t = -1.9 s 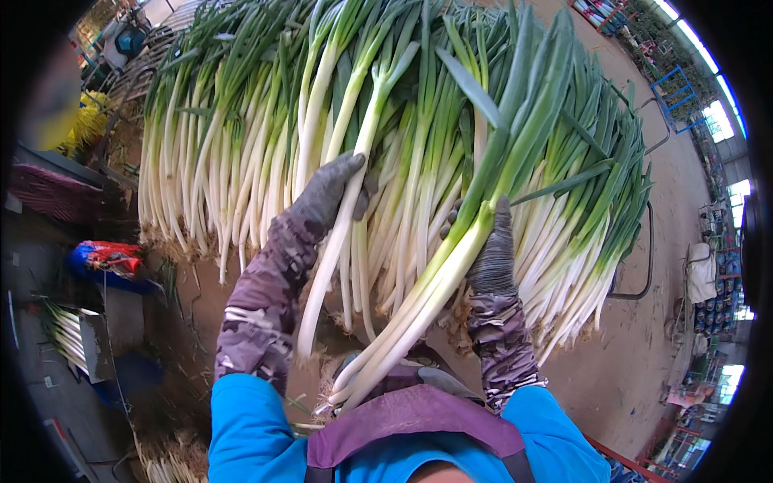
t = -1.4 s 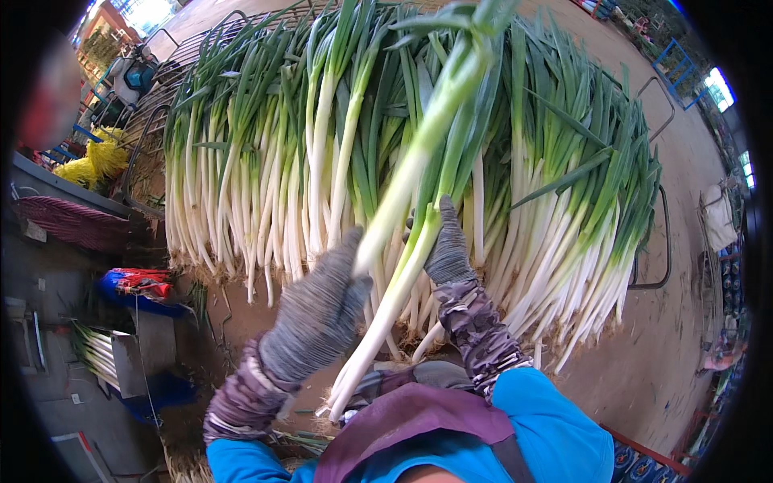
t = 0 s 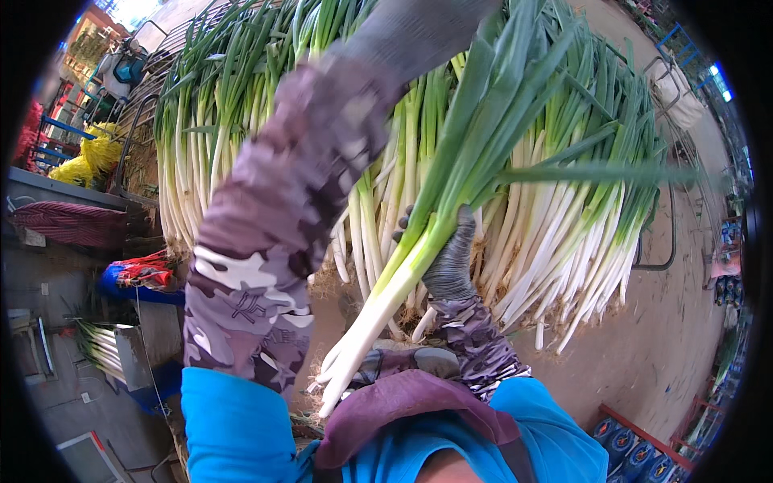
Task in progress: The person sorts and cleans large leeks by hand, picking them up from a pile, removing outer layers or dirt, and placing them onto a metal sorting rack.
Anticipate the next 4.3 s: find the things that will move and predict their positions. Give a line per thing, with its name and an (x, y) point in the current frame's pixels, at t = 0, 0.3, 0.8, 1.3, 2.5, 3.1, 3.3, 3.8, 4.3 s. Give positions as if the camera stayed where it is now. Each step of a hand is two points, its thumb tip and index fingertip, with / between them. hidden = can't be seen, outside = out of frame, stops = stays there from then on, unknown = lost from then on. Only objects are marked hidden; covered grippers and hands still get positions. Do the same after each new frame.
bunch of leeks: (432, 235) (443, 235) (433, 238) (431, 244) (413, 212) (436, 228) (438, 236) (448, 231) (428, 216)
single leek: (355, 208) (355, 208) (352, 192) (331, 162) hidden hidden hidden hidden hidden
single leek: (368, 211) (368, 211) (368, 211) (368, 211) (368, 211) (368, 211) (368, 211) (357, 179) (296, 86)
left hand: (476, 9)/(460, 32) (371, 242)/(360, 240) (381, 240)/(365, 233) (331, 192)/(326, 183) (395, 277)/(379, 240) (424, 286)/(409, 244) (435, 283)/(414, 239) (371, 203)/(352, 193) (307, 114)/(290, 90)
right hand: (471, 204)/(426, 199) (475, 208)/(435, 204) (464, 215)/(427, 211) (461, 218)/(426, 216) (440, 203)/(407, 196) (466, 213)/(435, 203) (460, 211)/(429, 201) (475, 216)/(444, 199) (448, 203)/(420, 200)

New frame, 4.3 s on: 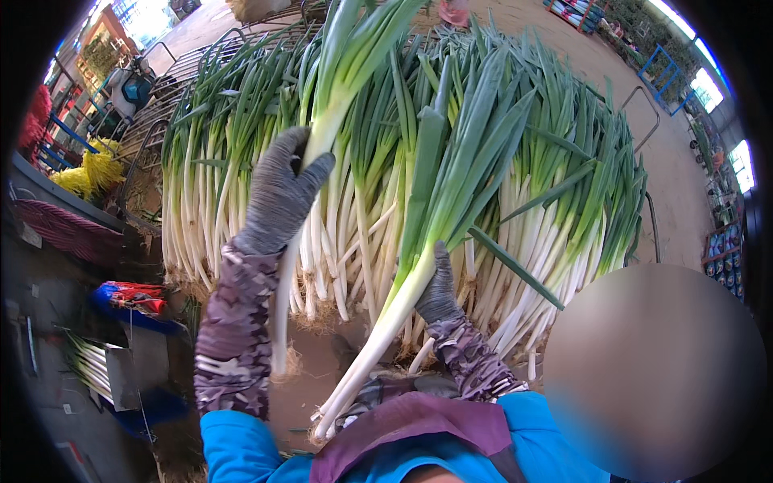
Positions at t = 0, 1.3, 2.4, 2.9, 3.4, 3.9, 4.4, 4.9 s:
bunch of leeks: (425, 256) (409, 262) (166, 356) (110, 340) (85, 359) (78, 317) (76, 279) (90, 295)
left hand: (330, 161)/(315, 138) (398, 302)/(390, 274) (167, 369)/(152, 335) (108, 331)/(99, 331) (81, 354)/(79, 356) (82, 375)/(80, 372) (90, 371)/(93, 372) (101, 353)/(103, 353)
right hand: (443, 243)/(417, 242) (409, 262)/(400, 250) (156, 348)/(155, 331) (97, 332)/(102, 334) (78, 365)/(84, 368) (67, 364)/(74, 365) (69, 293)/(76, 297) (81, 285)/(94, 291)

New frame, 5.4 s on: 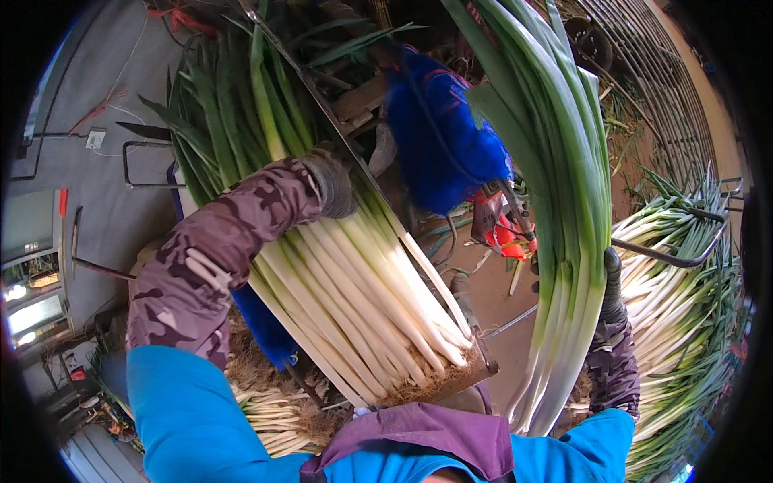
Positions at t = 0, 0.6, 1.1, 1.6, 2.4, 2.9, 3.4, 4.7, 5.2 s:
bunch of leeks: (572, 260) (559, 208) (393, 16) (301, 10) (324, 148) (339, 154) (341, 161) (343, 183) (341, 191)
stack of leeks: (302, 229) (305, 222) (277, 207) (261, 205) (248, 220) (265, 229) (297, 242) (319, 268) (319, 268)
left hand: (350, 202)/(341, 184) (341, 193)/(341, 186) (326, 218)/(314, 203) (321, 225)/(308, 209) (337, 204)/(341, 184) (339, 207)/(334, 198) (379, 229)/(381, 219) (408, 287)/(425, 284) (403, 296)/(422, 289)
right hand: (614, 249)/(558, 233) (596, 188)/(548, 182) outside/(357, 1) outside/(269, 1) (296, 132)/(327, 123) (340, 160)/(344, 180) (431, 300)/(444, 272) (441, 300)/(436, 278) (450, 314)/(447, 301)

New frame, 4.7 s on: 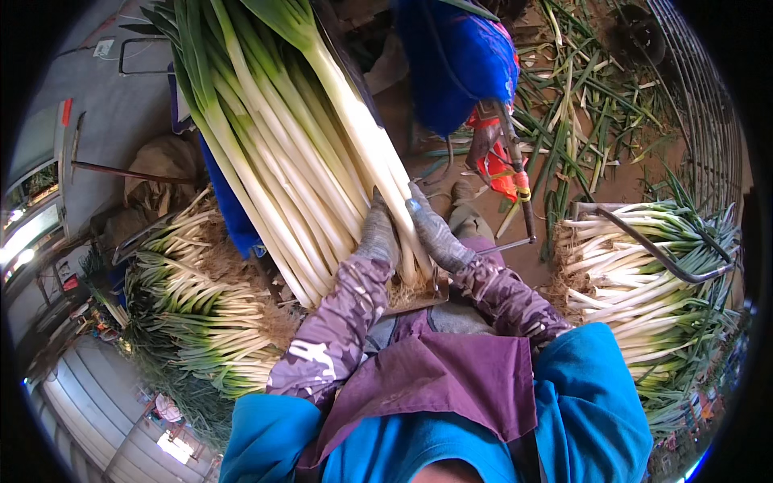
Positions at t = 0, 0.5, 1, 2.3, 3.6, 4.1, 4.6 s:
bunch of leeks: (326, 72) (320, 78) (317, 85) (310, 95) (305, 93) stops
left hand: (373, 185)/(394, 188) (365, 192)/(389, 191) (350, 199)/(381, 195) (366, 217)/(390, 215) (355, 220)/(383, 218) (353, 218)/(380, 212) (363, 219)/(379, 202)
right hand: (405, 204)/(408, 185) (413, 223)/(414, 210) (396, 222)/(398, 215) (411, 203)/(420, 200) (396, 223)/(403, 218) (413, 225)/(414, 220) (435, 261)/(435, 254)

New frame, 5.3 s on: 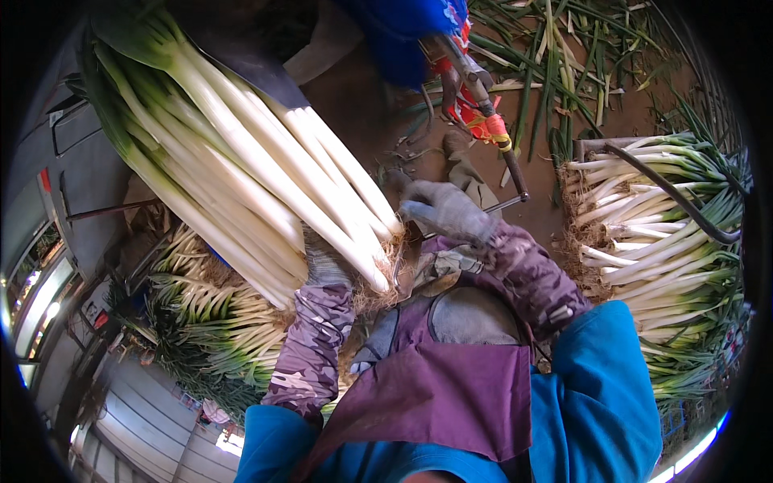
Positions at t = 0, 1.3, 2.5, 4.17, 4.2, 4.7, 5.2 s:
bunch of leeks: (211, 97) (229, 103) (209, 87) (215, 65) (221, 67) (243, 74) (235, 78)
left hand: (303, 213)/(331, 195) (298, 214)/(346, 195) (232, 169)/(276, 138) (268, 152)/(304, 129) (271, 149)/(307, 129) (302, 149)/(325, 131) (325, 137)/(331, 123)
right hand: (402, 211)/(402, 204) (360, 206)/(370, 200) (348, 265)/(370, 250) (355, 240)/(347, 191) (355, 237)/(346, 189) (349, 204)/(338, 159) (148, 87)/(151, 33)

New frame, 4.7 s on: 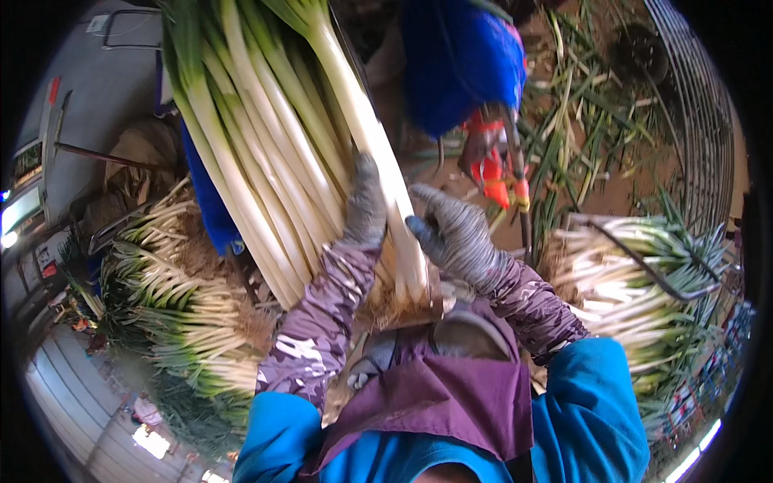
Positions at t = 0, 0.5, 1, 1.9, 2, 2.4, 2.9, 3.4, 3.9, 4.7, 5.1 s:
bunch of leeks: (338, 66) (335, 66) (363, 86) (348, 71) (352, 75) (351, 69) (343, 65) (328, 77) (362, 76) (344, 79) (331, 78)
stack of leeks: (260, 133) (260, 133) (260, 133) (250, 116) (245, 118) (239, 126) (247, 121) (243, 124) (249, 122) (243, 121) (255, 121)
left hand: (372, 159)/(384, 150) (391, 156)/(387, 145) (413, 164)/(389, 144) (345, 97)/(296, 93) (357, 98)/(309, 94) (364, 101)/(310, 86) (328, 127)/(276, 111) (335, 125)/(286, 106) (350, 125)/(307, 107) (295, 140)/(247, 119) (303, 121)/(278, 114)
right hand: (411, 221)/(415, 179) (247, 26)/outside (272, 20)/outside (266, 42)/outside (276, 64)/(272, 36) (319, 74)/(321, 59) (309, 69)/(305, 56) (282, 98)/(270, 87) (305, 96)/(308, 80) (295, 89)/(294, 78) (297, 91)/(296, 80)

